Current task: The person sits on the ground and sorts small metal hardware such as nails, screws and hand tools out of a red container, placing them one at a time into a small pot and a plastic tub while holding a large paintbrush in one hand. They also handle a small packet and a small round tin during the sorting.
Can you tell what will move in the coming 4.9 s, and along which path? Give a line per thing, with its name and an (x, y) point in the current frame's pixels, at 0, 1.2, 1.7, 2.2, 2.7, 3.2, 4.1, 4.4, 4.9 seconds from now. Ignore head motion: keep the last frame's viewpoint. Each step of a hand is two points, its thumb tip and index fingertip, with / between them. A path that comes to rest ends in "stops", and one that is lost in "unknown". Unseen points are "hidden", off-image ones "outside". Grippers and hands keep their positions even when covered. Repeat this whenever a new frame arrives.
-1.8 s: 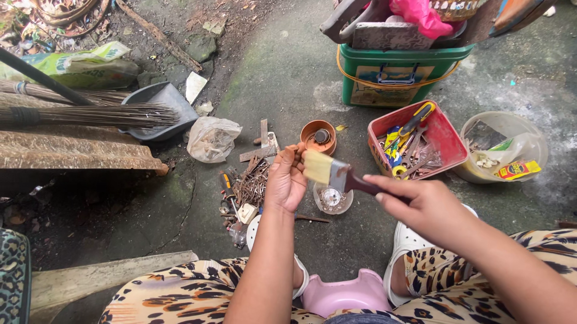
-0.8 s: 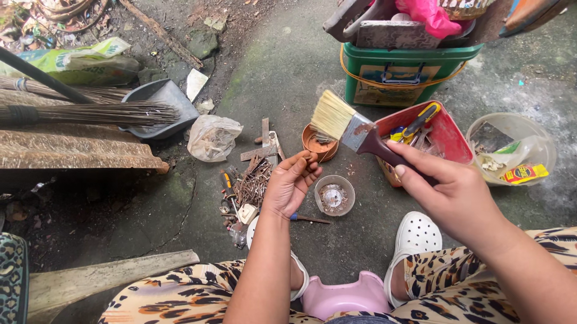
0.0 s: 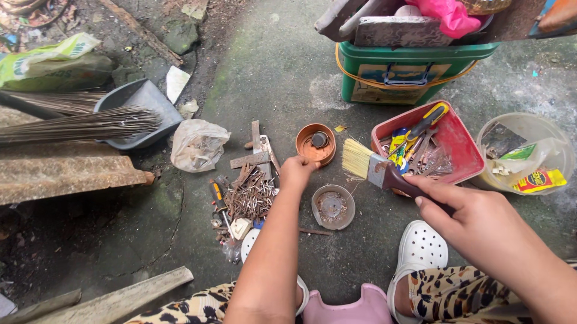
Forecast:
large paintbrush with dark handle: (382, 172) (392, 160) (413, 129) (373, 135) (324, 157) (335, 161) (346, 166) (323, 164) (238, 164)
small round clear plastic tub: (333, 207) (340, 193) (375, 191) (354, 204) (171, 177) (187, 164) (174, 121) (172, 126) (251, 160)
left hand: (317, 164)/(309, 163) (323, 191)/(317, 188) (345, 180)/(345, 168) (324, 185)/(332, 172) (162, 178)/(165, 180) (173, 159)/(184, 164) (194, 137)/(185, 113) (164, 128)/(155, 122) (236, 157)/(235, 137)
right hand: (416, 204)/(408, 173) (430, 195)/(422, 168) (427, 169)/(422, 158) (382, 183)/(383, 166) (342, 191)/(347, 190) (360, 196)/(361, 186) (374, 201)/(376, 190) (352, 190)/(345, 175) (268, 183)/(260, 166)

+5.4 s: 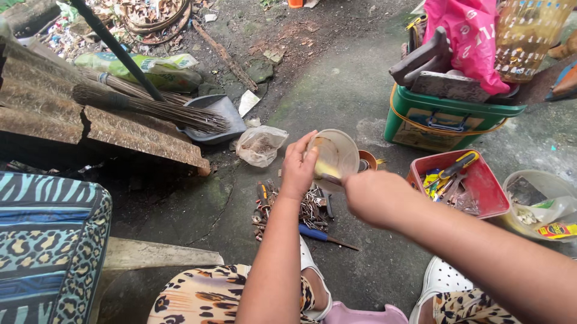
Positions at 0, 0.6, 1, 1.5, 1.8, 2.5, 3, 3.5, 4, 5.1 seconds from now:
large paintbrush with dark handle: (333, 178) (325, 162) (332, 163) (329, 153) (325, 188) (338, 149) (323, 159) (317, 156) (306, 141) (329, 122)
small round clear plastic tub: (333, 158) (328, 164) (319, 161) (331, 162) (330, 173) (330, 158) (312, 157) (248, 141) (273, 124) (322, 129)
left hand: (312, 150)/(311, 134) (308, 153)/(306, 136) (302, 154)/(300, 137) (305, 156)/(312, 146) (313, 160)/(317, 146) (312, 157)/(307, 138) (296, 156)/(287, 143) (255, 155)/(258, 134) (265, 127)/(251, 118) (304, 135)/(295, 113)
right hand: (355, 188)/(351, 183) (354, 179)/(347, 173) (354, 171)/(348, 166) (355, 176)/(338, 167) (359, 182)/(343, 181) (353, 172)/(357, 171) (344, 166)/(340, 156) (337, 169)/(331, 160) (326, 154)/(323, 146) (360, 147)/(343, 128)

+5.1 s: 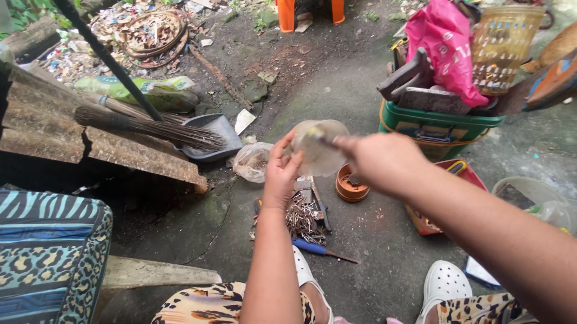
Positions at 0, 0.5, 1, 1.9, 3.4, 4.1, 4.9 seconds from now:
large paintbrush with dark handle: (325, 141) (322, 167) (343, 154) (301, 156) (237, 114) (225, 129) (223, 111)
small round clear plastic tub: (318, 148) (323, 157) (334, 164) (254, 134) (231, 124) (226, 121) (225, 121)
left hand: (300, 154)/(291, 134) (310, 158)/(304, 137) (321, 163)/(315, 145) (251, 151)/(249, 124) (222, 128)/(214, 103) (214, 118)/(204, 95) (194, 112)/(198, 96)
right hand: (355, 164)/(338, 146) (348, 178)/(336, 173) (360, 183)/(363, 182) (322, 167)/(317, 158) (255, 136)/(253, 129) (244, 135)/(239, 132) (237, 127)/(229, 121)

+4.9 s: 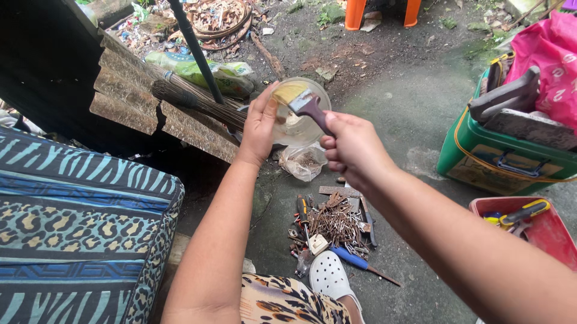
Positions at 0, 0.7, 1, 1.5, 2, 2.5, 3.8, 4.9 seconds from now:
large paintbrush with dark handle: (305, 103) (304, 99) (295, 144) (304, 130) (289, 130) (315, 140) (338, 103) (346, 95)
small round clear plastic tub: (298, 112) (297, 109) (295, 122) (292, 115) (276, 105) (266, 107) (312, 96) (334, 106)
left hand: (272, 98)/(276, 82) (270, 100)/(275, 84) (273, 106)/(275, 91) (288, 119)/(288, 95) (273, 115)/(269, 93) (248, 103)/(240, 78) (272, 90)/(274, 69) (292, 93)/(299, 73)
right hand: (318, 121)/(307, 113) (319, 115)/(309, 110) (318, 154)/(306, 141) (322, 139)/(304, 129) (321, 143)/(302, 127) (347, 159)/(324, 140) (364, 137)/(352, 114) (364, 127)/(362, 116)

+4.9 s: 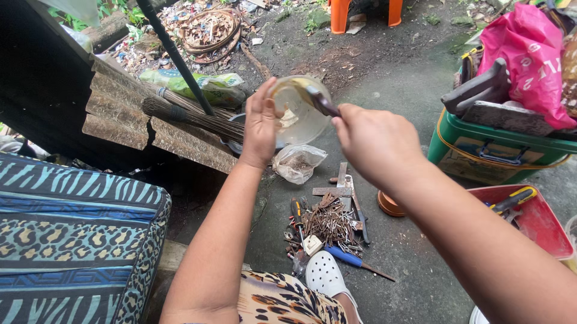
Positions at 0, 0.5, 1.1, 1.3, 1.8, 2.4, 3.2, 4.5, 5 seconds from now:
large paintbrush with dark handle: (318, 99) (313, 107) (298, 115) (322, 103) (317, 177) (448, 164) (423, 212) (483, 198) (541, 227)
small round clear plastic tub: (298, 110) (295, 104) (229, 95) (234, 98) (262, 138) (361, 195) (420, 240) (412, 243) (372, 156)
left hand: (270, 100)/(276, 82) (286, 107)/(287, 84) (211, 92)/(209, 76) (247, 100)/(249, 89) (283, 142)/(287, 117) (343, 194)/(340, 181) (374, 219)/(365, 222) (403, 233)/(391, 225) (361, 156)/(357, 155)
right hand: (337, 128)/(336, 117) (333, 131)/(322, 119) (345, 136)/(331, 119) (365, 136)/(353, 119) (363, 202)/(336, 180) (476, 200)/(466, 182) (440, 237)/(430, 227) (527, 242)/(528, 225) outside

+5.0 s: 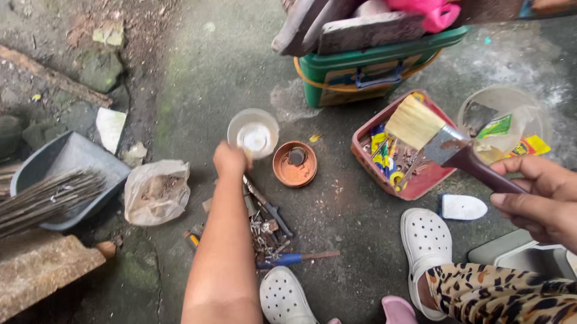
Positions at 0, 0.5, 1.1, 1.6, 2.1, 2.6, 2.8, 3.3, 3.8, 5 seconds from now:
large paintbrush with dark handle: (448, 147) (486, 115) (491, 111) (424, 233) (384, 313) (348, 255) (368, 164) (346, 266) (362, 284) (436, 146)
small round clear plastic tub: (253, 134) (246, 152) stops
yellow and black screwdriver: (417, 97) (417, 97) (414, 100) (353, 156) (281, 257) (278, 224) (288, 211) (278, 206) (291, 222) (272, 163)
left hand: (240, 145)/(235, 143) (329, 129)/(326, 121) (417, 111)/(405, 90) (359, 125)/(351, 122) (228, 220)/(269, 178) (233, 196)/(258, 168) (232, 187)/(255, 175) (241, 179)/(246, 169) (265, 178)/(284, 165) (252, 146)/(231, 145)
right hand: (500, 202)/(497, 179) (537, 178)/(531, 154) (535, 153)/(533, 134) (487, 249)/(441, 225) outside/(397, 299) (405, 280)/(379, 249) (410, 227)/(386, 203) (375, 288)/(357, 247) (399, 306)/(355, 271) (489, 174)/(470, 152)

